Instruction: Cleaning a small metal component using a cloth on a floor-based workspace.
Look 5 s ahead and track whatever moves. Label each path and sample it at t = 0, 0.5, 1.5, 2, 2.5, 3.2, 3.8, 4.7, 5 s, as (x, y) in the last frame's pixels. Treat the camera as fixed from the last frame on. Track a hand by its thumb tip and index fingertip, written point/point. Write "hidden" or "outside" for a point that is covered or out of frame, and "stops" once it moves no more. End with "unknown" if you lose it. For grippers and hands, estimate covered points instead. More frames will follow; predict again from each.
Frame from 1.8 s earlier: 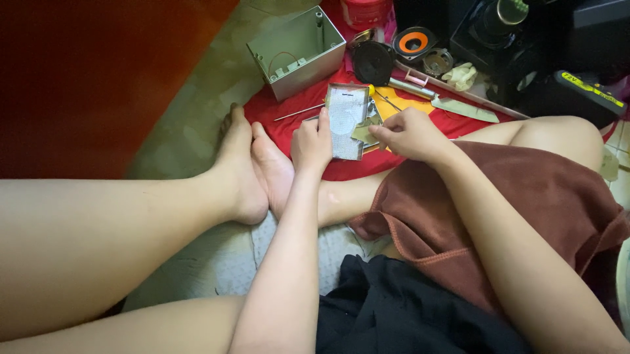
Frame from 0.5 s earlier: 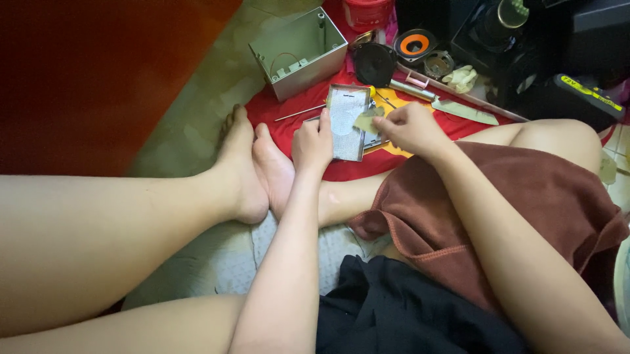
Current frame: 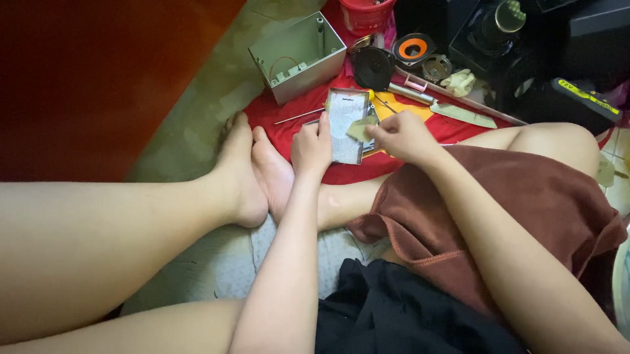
small olive-green cloth scrap: (361, 129) (360, 129) (361, 131) (359, 133) (357, 136) (369, 121) (359, 141) (362, 134) (366, 121)
right hand: (367, 130)/(375, 148) (369, 128)/(377, 147) (371, 128)/(378, 147) (368, 132)/(374, 150) (366, 135)/(374, 152) (375, 120)/(382, 141) (369, 142)/(380, 159) (371, 130)/(379, 148) (374, 118)/(381, 136)

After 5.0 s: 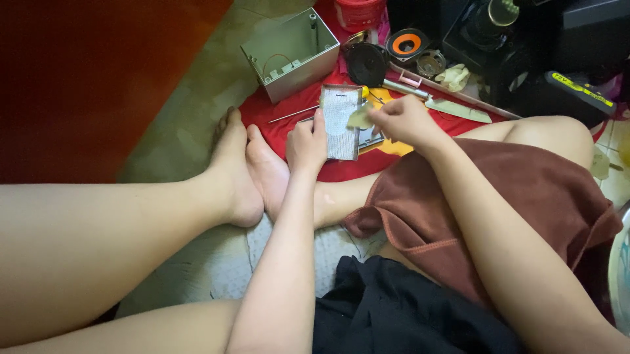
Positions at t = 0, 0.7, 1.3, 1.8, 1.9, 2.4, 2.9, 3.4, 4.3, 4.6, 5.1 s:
rectangular silver metal mesh cover: (340, 122) (351, 137) stops
small olive-green cloth scrap: (361, 118) (374, 101) (369, 126) (369, 135) (369, 141) (374, 128) (379, 121) (378, 121) (381, 118) (374, 124) (383, 114)
left hand: (320, 112)/(325, 136) (333, 122)/(325, 152) (336, 119)/(335, 145) (337, 118)/(339, 142) stops
right hand: (370, 114)/(377, 133) (384, 93)/(384, 115) (376, 111)/(384, 133) (375, 123)/(384, 140) (376, 132)/(387, 147) (385, 119)/(392, 136) (385, 111)/(392, 131) (390, 112)/(395, 132) (391, 108)/(395, 127) (382, 110)/(387, 131) (392, 103)/(397, 124)

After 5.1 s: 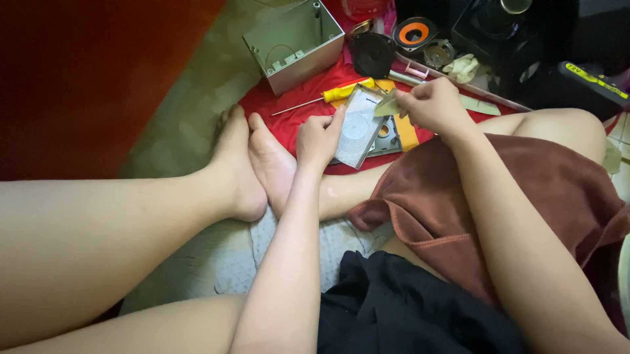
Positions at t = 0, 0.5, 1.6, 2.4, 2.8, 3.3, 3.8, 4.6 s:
small olive-green cloth scrap: (388, 105) (387, 104) (379, 113) (374, 124) (374, 125) (375, 124) (382, 140) (380, 148)
left hand: (343, 109)/(343, 134) (344, 110)/(343, 132) (343, 109)/(344, 133) (344, 110)/(343, 133) (344, 110)/(343, 135) (344, 109)/(343, 133) (344, 109)/(343, 134) (326, 108)/(325, 123)
right hand: (398, 94)/(403, 116) (396, 92)/(402, 115) (390, 103)/(396, 123) (384, 110)/(391, 131) (386, 114)/(392, 135) (386, 114)/(393, 134) (385, 124)/(395, 136) (381, 133)/(395, 143)

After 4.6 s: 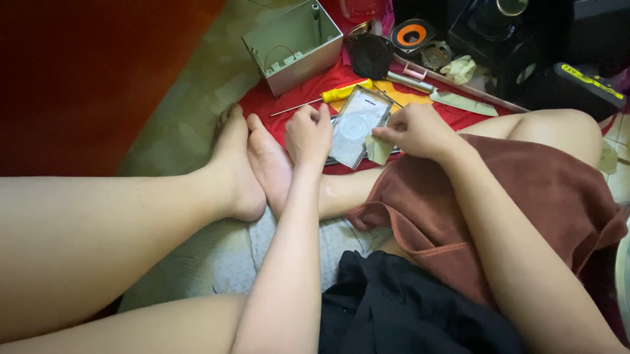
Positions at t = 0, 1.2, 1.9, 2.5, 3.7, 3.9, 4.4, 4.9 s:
small olive-green cloth scrap: (379, 148) (389, 110) (372, 123) (384, 112) (375, 124) (382, 118) (374, 126) (375, 125)
left hand: (325, 107)/(323, 122) (352, 162)/(346, 105) (375, 155)/(361, 102) (390, 146)/(361, 99) stops
right hand: (380, 133)/(393, 142) (397, 93)/(402, 108) (371, 107)/(380, 104) (388, 99)/(396, 94) (376, 112)/(386, 106) (385, 103)/(394, 100) (375, 116)/(383, 110) (376, 113)/(387, 108)

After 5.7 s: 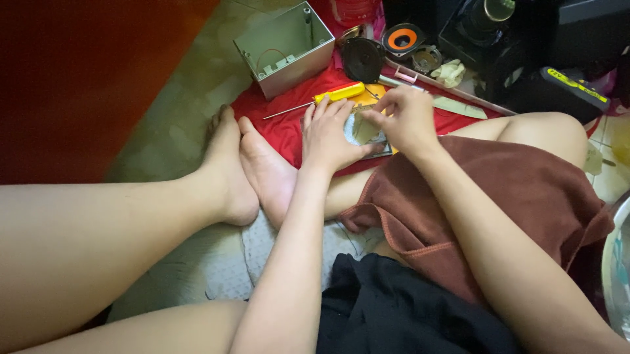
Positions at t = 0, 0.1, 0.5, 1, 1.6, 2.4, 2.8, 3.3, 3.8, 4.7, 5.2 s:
small olive-green cloth scrap: (366, 128) (378, 114) (389, 108) stops
right hand: (367, 116)/(375, 111) (380, 102)/(389, 99) (395, 98)/(404, 95) (396, 95)/(405, 94) (396, 94)/(406, 93) (395, 96)/(403, 95) stops

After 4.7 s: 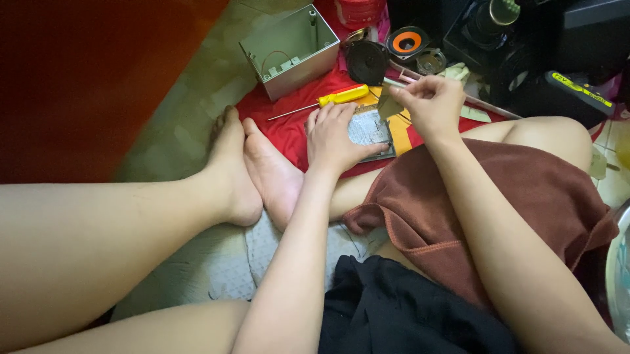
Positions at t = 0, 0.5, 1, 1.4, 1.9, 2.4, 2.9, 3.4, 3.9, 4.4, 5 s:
small olive-green cloth scrap: (389, 104) (389, 107) (388, 107) (391, 106) (390, 102) (388, 104) (389, 103) (387, 107) (385, 111) (380, 116) (385, 111)
right hand: (395, 93)/(403, 90) (393, 97)/(402, 94) (394, 98)/(401, 95) (398, 95)/(405, 92) (397, 93)/(406, 89) (393, 94)/(402, 92) (395, 93)/(404, 92) (393, 99)/(400, 96) (389, 99)/(397, 98) (382, 103)/(390, 102) (390, 99)/(400, 100)

